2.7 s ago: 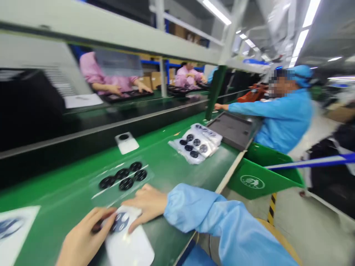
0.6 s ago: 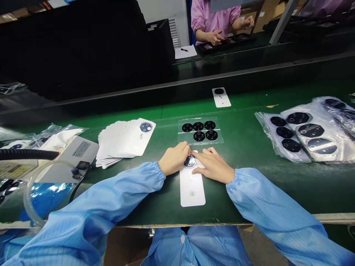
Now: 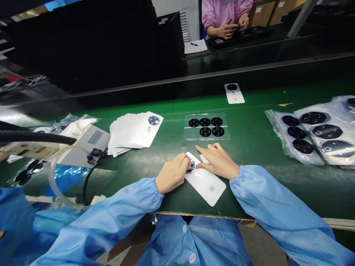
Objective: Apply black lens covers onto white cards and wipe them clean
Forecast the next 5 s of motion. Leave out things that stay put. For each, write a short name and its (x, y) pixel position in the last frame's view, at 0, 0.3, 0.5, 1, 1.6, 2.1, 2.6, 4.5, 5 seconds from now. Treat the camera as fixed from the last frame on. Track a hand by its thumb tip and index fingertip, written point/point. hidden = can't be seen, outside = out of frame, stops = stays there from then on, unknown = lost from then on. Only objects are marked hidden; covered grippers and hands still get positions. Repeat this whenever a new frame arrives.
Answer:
white phone back card: (205, 180) (195, 175) (195, 175) (194, 174) (192, 173) (191, 172) (191, 171) (35, 244) (29, 242)
folded white wiping cloth: (204, 159) (204, 159) (203, 159) (201, 158) (201, 160) (203, 159) (209, 149) hidden hidden
blue protective film: (190, 166) (192, 157) (192, 157) (189, 158) (188, 165) (141, 222) (148, 216) hidden hidden
left hand: (187, 163)/(188, 166) (190, 154)/(190, 157) (189, 155)/(190, 155) (183, 162)/(186, 165) (184, 171)/(188, 173) (134, 223)/(135, 223) (143, 206)/(141, 207) (1, 245)/(19, 235) outside/(6, 239)
right hand: (195, 166)/(195, 146) (195, 163)/(194, 148) (195, 163)/(195, 148) (193, 160)/(194, 145) (193, 166)/(191, 148) (193, 163)/(195, 146) (202, 143)/(201, 134) unknown

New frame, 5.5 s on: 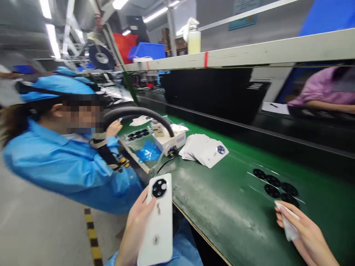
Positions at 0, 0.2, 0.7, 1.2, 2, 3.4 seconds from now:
white phone back card: (157, 219) (224, 201) (312, 209) (310, 199) (306, 205) (309, 206)
folded white wiping cloth: hidden (303, 217) (346, 207) (326, 204) (349, 221) (331, 222)
left hand: (161, 194)/(156, 181) (226, 177)/(217, 159) (306, 178)/(301, 154) (299, 183)/(296, 150) (301, 172)/(285, 149) (303, 174)/(279, 144)

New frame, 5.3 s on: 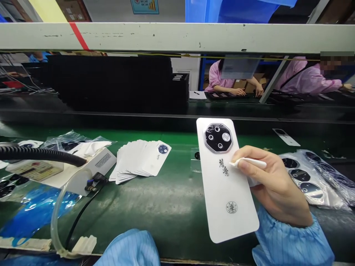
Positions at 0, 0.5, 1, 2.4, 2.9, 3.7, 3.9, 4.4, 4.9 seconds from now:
white phone back card: (226, 178) (230, 182) (228, 191) (216, 205) (217, 207) (223, 217) stops
folded white wiping cloth: (250, 164) (257, 163) (257, 176) (231, 195) (232, 196) (278, 205) (275, 204) (247, 213) (269, 214)
right hand: (237, 160)/(235, 164) (241, 162)/(237, 165) (239, 175)/(233, 179) (223, 185)/(211, 178) (226, 184)/(213, 179) (250, 193)/(250, 191) (247, 192)/(247, 187) (238, 198)/(224, 195) (246, 199)/(241, 206)

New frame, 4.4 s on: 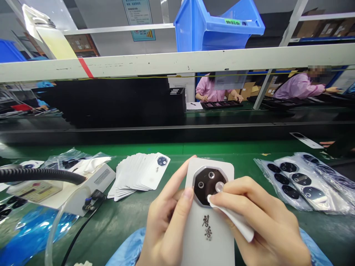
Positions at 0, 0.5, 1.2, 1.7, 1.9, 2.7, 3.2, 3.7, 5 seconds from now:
folded white wiping cloth: (234, 219) (251, 218) (250, 217) (230, 220) (234, 217) (274, 218) (259, 232) (250, 229) (222, 165)
left hand: (199, 185)/(191, 159) (199, 186)/(188, 162) (199, 189)/(189, 163) (197, 196)/(188, 171) (202, 195)/(193, 170) (203, 191)/(198, 165) (203, 191)/(197, 165) (203, 191)/(196, 164) (202, 202)/(200, 186)
right hand: (227, 206)/(212, 203) (233, 206)/(225, 212) (235, 198)/(225, 198) (235, 205)/(210, 197) (232, 203)/(212, 202) (246, 206)/(244, 209) (238, 214)/(229, 219) (230, 212)/(222, 217) (217, 166)/(216, 160)

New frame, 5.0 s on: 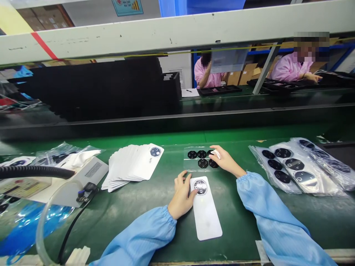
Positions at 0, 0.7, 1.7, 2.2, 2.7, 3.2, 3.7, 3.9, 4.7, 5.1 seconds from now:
white phone back card: (205, 208) (202, 206) (202, 206) (202, 206) (192, 195) (193, 191) stops
folded white wiping cloth: (216, 154) (210, 159) (210, 182) (207, 186) stops
black octagonal lens cover: (192, 154) (192, 153) (183, 151) (182, 169) (192, 187) (192, 186) stops
left hand: (194, 190)/(193, 175) (193, 152)/(190, 151) (181, 149)/(183, 145) (181, 168)/(183, 161) (193, 195)/(195, 181) (194, 195)/(194, 180) (195, 196)/(195, 181) (195, 196)/(195, 181) (194, 196)/(195, 180) (193, 194)/(195, 180)
right hand: (210, 154)/(210, 149) (203, 165)/(204, 152) (204, 200)/(201, 175) (199, 201)/(197, 179) (199, 198)/(196, 181) stops

